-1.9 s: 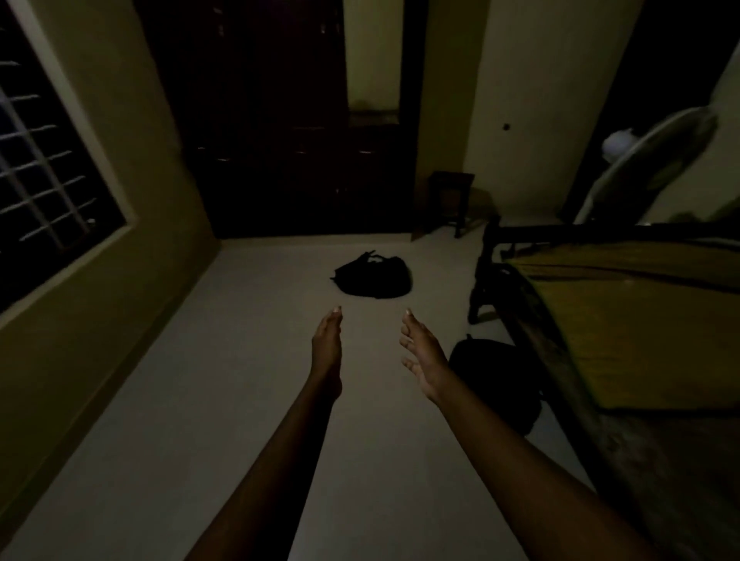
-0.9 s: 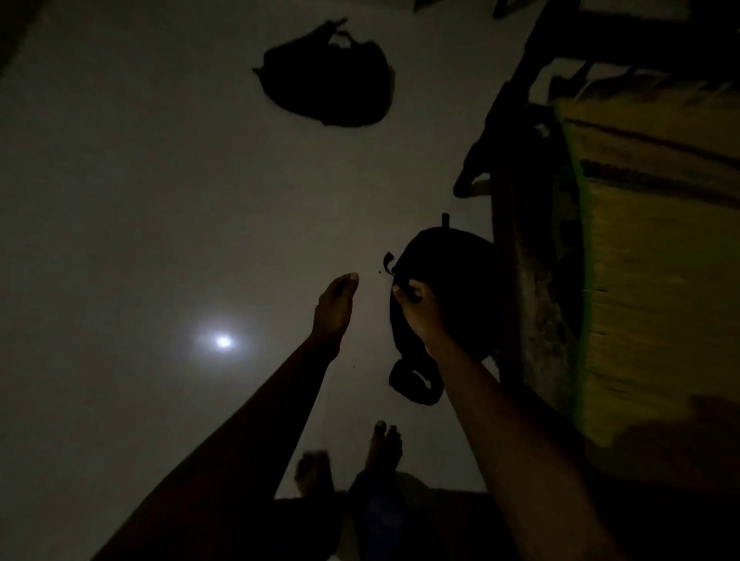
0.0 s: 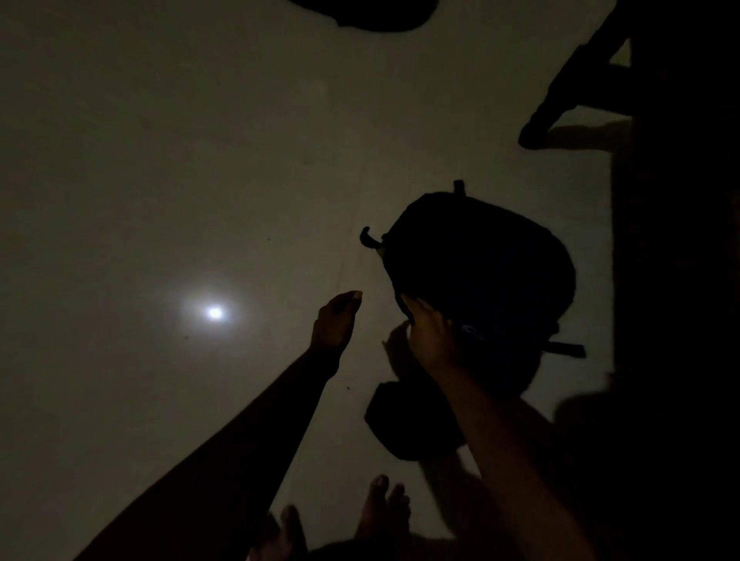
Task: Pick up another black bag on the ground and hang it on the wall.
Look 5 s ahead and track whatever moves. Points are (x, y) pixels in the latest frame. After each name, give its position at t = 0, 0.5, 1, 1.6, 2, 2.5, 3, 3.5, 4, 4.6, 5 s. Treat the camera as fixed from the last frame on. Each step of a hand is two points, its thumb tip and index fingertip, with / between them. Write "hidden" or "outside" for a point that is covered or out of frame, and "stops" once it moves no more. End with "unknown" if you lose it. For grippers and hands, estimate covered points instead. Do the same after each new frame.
black backpack with pale logo: (476, 295) (365, 271) outside outside outside (453, 26) (405, 7) outside outside outside outside
black backpack with lime green stripe: (370, 9) (370, 9) (370, 9) (370, 9) (370, 9) outside outside hidden hidden hidden hidden
right hand: (417, 320)/(406, 284) outside unknown

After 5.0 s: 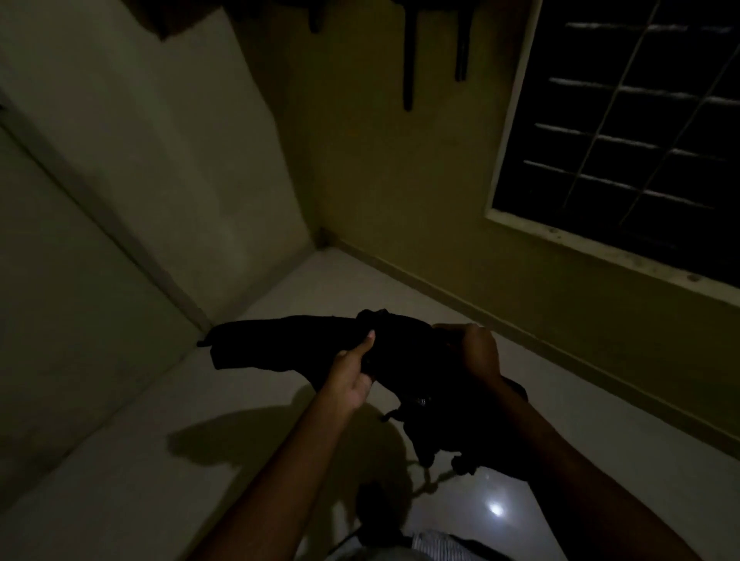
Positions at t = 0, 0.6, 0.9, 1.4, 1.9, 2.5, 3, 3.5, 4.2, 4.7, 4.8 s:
black backpack with pale logo: (451, 411) (425, 347) (422, 359) (400, 367) (400, 367) (400, 367) (400, 367) (400, 367) hidden hidden hidden
black backpack with lime green stripe: (295, 345) (313, 218) (324, 253) (288, 241) (265, 220) (246, 242) (219, 237) (235, 237) (249, 126) (230, 57) (226, 41)
left hand: (375, 326)/(381, 329) (348, 232)/(344, 230) (333, 230)/(335, 232) (278, 197)/(275, 206) (272, 234)/(277, 225) (245, 204)/(247, 213) (241, 206)/(240, 206) (226, 190)/(233, 190) (258, 92)/(259, 93) outside outside
right hand: (452, 329)/(442, 322) (335, 205)/(342, 216) (331, 203)/(334, 209) (289, 210)/(288, 211) (280, 196)/(284, 208) (244, 224)/(250, 228) (230, 189)/(242, 194) (260, 208)/(263, 212) (255, 86)/(254, 87) outside/(261, 1) outside

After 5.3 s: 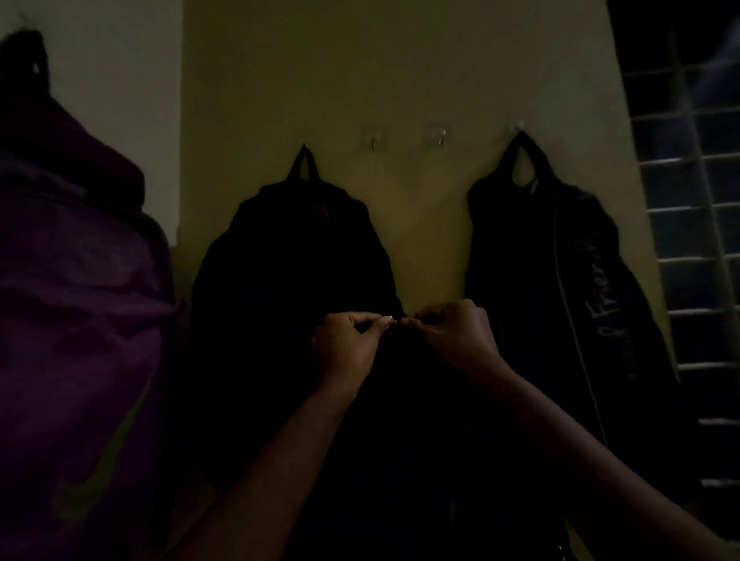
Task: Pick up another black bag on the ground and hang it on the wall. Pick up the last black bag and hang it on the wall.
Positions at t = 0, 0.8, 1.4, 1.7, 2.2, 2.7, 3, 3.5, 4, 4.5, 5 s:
black backpack with lime green stripe: (428, 463) (448, 257) (454, 236) (450, 242) (448, 262) (494, 324) stops
left hand: (388, 314)/(381, 316) (437, 160)/(431, 162) (436, 139)/(422, 141) (435, 153)/(418, 153) (437, 161)/(427, 156) (513, 292)/(493, 296) outside unknown
right hand: (401, 318)/(407, 321) (461, 170)/(472, 184) (458, 147)/(465, 153) (458, 158)/(462, 163) (474, 155)/(469, 155) (605, 278)/(575, 287) outside unknown

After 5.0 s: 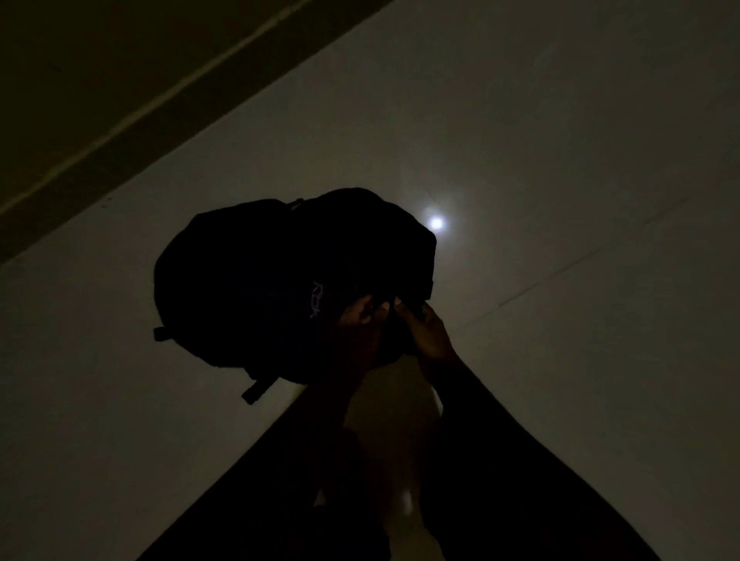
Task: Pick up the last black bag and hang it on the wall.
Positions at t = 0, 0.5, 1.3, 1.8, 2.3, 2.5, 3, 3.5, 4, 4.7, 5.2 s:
black backpack with pale logo: (295, 283) (348, 299) hidden hidden hidden hidden hidden hidden hidden hidden hidden
left hand: (382, 303)/(373, 297) (256, 272)/(242, 283) unknown
right hand: (394, 304)/(395, 301) (329, 367)/(305, 268) unknown

